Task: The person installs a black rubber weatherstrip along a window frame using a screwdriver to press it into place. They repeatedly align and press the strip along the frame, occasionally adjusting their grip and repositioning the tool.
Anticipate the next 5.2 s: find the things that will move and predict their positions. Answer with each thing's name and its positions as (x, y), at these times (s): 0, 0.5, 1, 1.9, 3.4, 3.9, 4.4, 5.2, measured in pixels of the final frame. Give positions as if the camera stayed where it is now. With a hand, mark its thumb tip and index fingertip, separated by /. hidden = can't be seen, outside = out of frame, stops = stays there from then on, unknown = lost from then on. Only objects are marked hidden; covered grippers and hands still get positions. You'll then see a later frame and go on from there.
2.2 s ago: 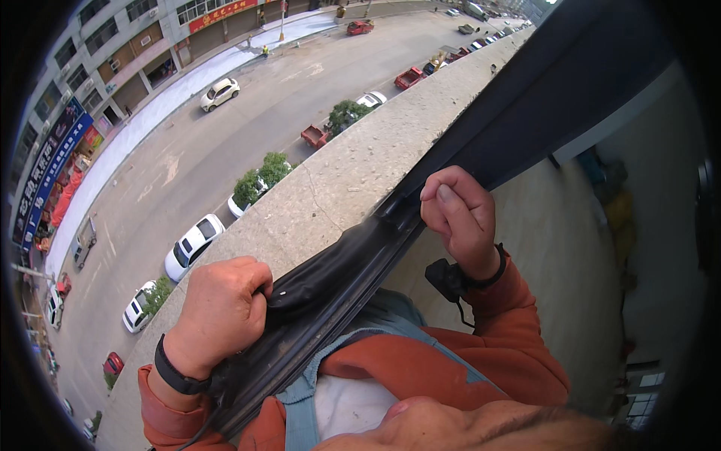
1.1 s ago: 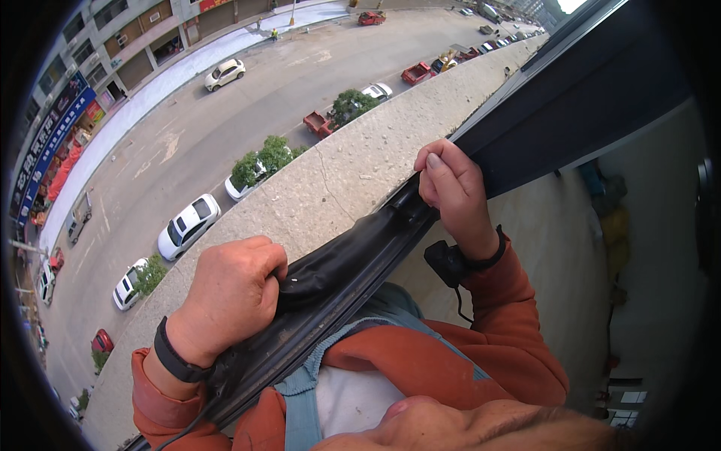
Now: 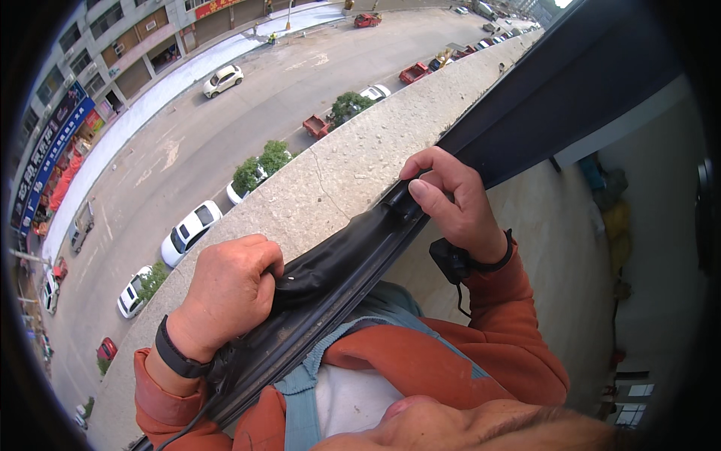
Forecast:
black rubbery cloth strip: (327, 262) (314, 269) (327, 256) (351, 255) (356, 251) (355, 248) (359, 254) (340, 277)
black-handled screwdriver: (426, 187) (436, 200) (447, 214) (462, 220) (444, 209) (439, 215) (423, 215) (392, 230)
left hand: (258, 276)/(270, 275) (252, 261)/(269, 257) (244, 259)/(269, 252) (314, 291)/(345, 264) (316, 287)/(344, 255) (318, 288)/(345, 253) (314, 289)/(349, 255) (301, 300)/(323, 286)
right hand: (413, 188)/(409, 183) (375, 212)/(377, 211) (421, 190)/(418, 185) (414, 199)/(408, 192) (447, 180)/(436, 180) (442, 192)/(430, 193) (426, 180)/(414, 184) (366, 233)/(363, 230)

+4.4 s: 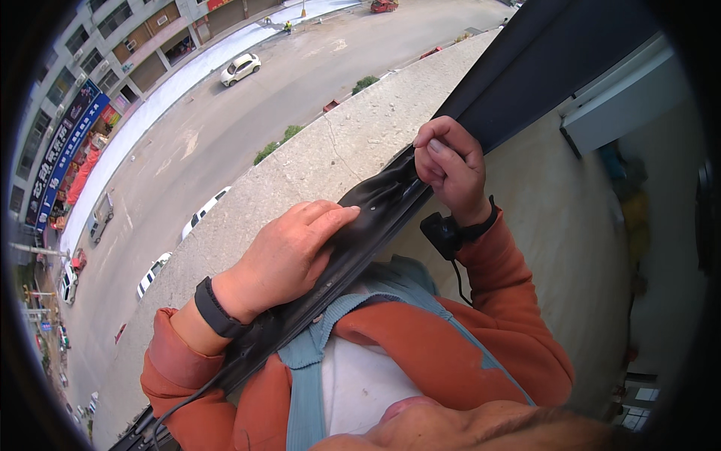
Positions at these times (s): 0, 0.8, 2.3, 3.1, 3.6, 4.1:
black rubbery cloth strip: (365, 212) (347, 236) (276, 310) (256, 336) stops
black-handled screwdriver: (428, 175) (397, 188) (340, 243) (323, 242) (319, 257) hidden
left hand: (321, 248)/(355, 213) (309, 258)/(330, 245) (252, 355)/(264, 325) (243, 365)/(244, 345) (252, 365)/(232, 342) (248, 343)/(237, 319)
right hand: (430, 141)/(419, 144) (371, 190)/(369, 188) (339, 254)/(327, 253) (321, 240)/(325, 243) (318, 267)/(312, 264) (270, 315)/(263, 308)

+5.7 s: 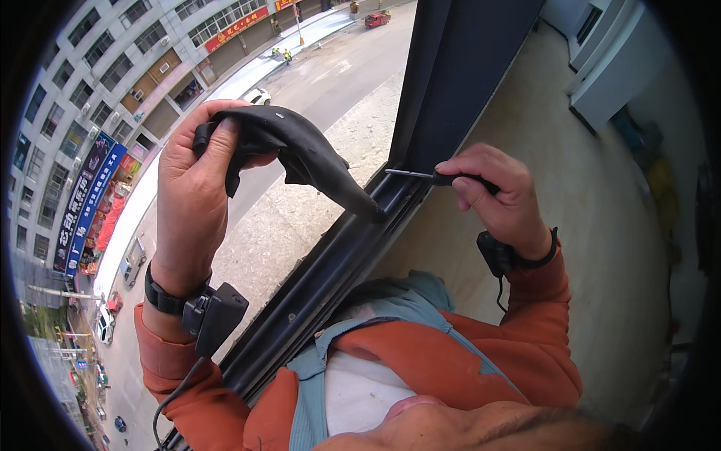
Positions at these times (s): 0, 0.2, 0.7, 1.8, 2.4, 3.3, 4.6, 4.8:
black rubbery cloth strip: (295, 144) (360, 121) (362, 138) (370, 213) (380, 203) (383, 211) stops
black-handled screwdriver: (446, 178) (452, 206) (428, 197) (413, 205) hidden hidden hidden (398, 207)
left hand: (219, 120)/(244, 106) (313, 99)/(337, 91) (323, 117)/(349, 110) (330, 212)/(357, 201) (358, 229)/(379, 213) (364, 221)/(380, 209) (357, 221)/(367, 209) (353, 229)/(370, 217)
right hand: (455, 182)/(440, 171) (458, 206)/(448, 197) (433, 203)/(426, 193) (430, 219)/(428, 214) (416, 212)/(416, 209) (401, 206)/(398, 198) (411, 223)/(405, 221) (404, 212)/(405, 209)

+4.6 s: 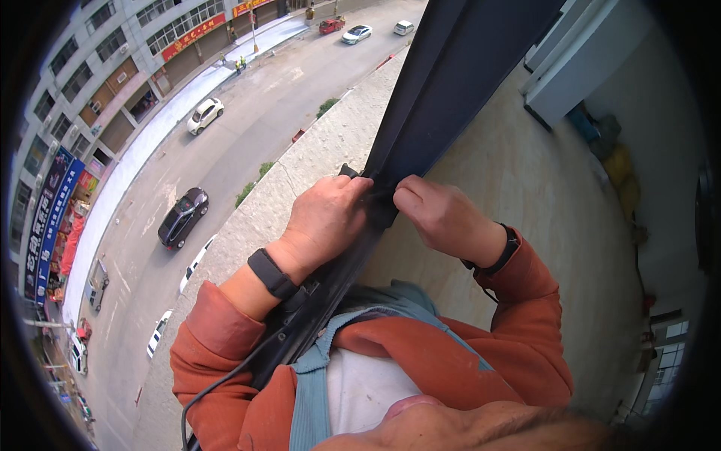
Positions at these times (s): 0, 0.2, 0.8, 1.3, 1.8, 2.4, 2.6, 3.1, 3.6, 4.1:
black rubbery cloth strip: (374, 201) (377, 199) (280, 253) (253, 242) (244, 235) (251, 234) stops
black-handled screwdriver: hidden (404, 190) (292, 266) (267, 249) (248, 238) (260, 240) (259, 245) (259, 255) (257, 260) (261, 254)
left hand: (354, 212)/(364, 198) (350, 220)/(367, 206) (269, 265)/(275, 254) (252, 257)/(258, 247) (241, 248)/(244, 241) (250, 248)/(257, 240) (249, 251)/(257, 244) (243, 255)/(253, 249) (247, 244)/(250, 239) (251, 244)/(251, 230)
right hand: (414, 208)/(410, 205) (410, 195)/(413, 191) (302, 272)/(295, 270) (269, 250)/(264, 242) (245, 241)/(244, 235) (258, 239)/(257, 235) (258, 246)/(257, 241) (258, 257)/(257, 253) (256, 266)/(257, 261) (259, 254)/(256, 251)

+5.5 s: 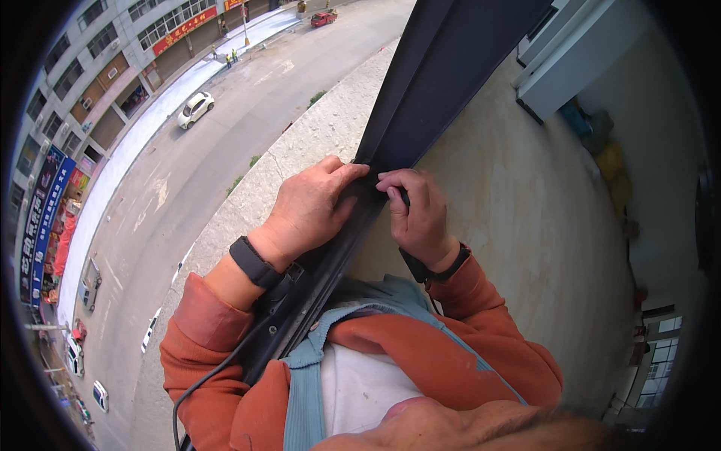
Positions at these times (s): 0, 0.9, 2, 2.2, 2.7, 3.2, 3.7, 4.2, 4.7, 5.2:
black rubbery cloth strip: (359, 187) (360, 196) (308, 278) (290, 297) (270, 328) (272, 351) (265, 358) (249, 386) (223, 427) outside
black-handled screwdriver: (395, 191) (371, 171) (345, 269) (331, 301) (329, 304) (328, 307) (320, 321) (289, 358) (245, 424) hidden
left hand: (351, 199)/(364, 170) (344, 209)/(370, 195) (284, 315)/(318, 295) (272, 338)/(311, 314) (267, 383)/(292, 352) (261, 394)/(266, 360) (260, 413)/(261, 392) (253, 431)/(247, 426) outside outside
right hand: (391, 187)/(391, 181) (364, 155)/(364, 149) (350, 211)/(323, 233) (328, 258)/(303, 278) (293, 297)/(266, 315) (344, 306)/(341, 295) (334, 320)/(343, 301) (308, 362)/(310, 346) (267, 416)/(257, 412) outside/(225, 450)

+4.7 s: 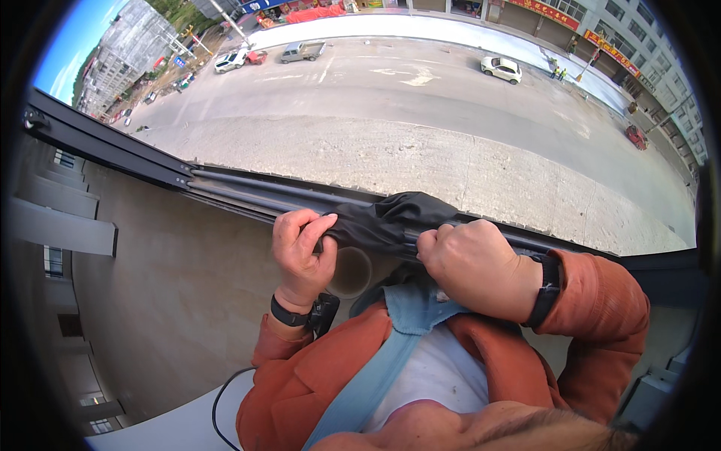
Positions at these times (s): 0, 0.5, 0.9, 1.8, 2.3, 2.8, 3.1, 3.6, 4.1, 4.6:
black rubbery cloth strip: (385, 222) (307, 207) (257, 196) (221, 184) (223, 191) (212, 184) (207, 184) (201, 182) (188, 172) (246, 79)
black-handled screwdriver: (417, 245) hidden hidden (220, 182) (232, 189) hidden hidden hidden hidden (275, 79)
left hand: (322, 234)/(333, 217) (252, 222)/(246, 206) (210, 215)/(208, 205) (200, 191)/(197, 187) (199, 194)/(197, 190) (197, 191)/(195, 188) (190, 191)/(189, 185) (197, 187)/(188, 180) (190, 173)/(183, 173) (240, 75)/(239, 70)
right hand: (441, 264)/(442, 254) (353, 239)/(353, 229) (293, 221)/(294, 214) (238, 180)/(244, 182) (242, 193)/(252, 183) (236, 202)/(240, 201) (229, 198)/(234, 197) (225, 201)/(225, 199) (206, 179)/(207, 175) (280, 86)/(287, 76)

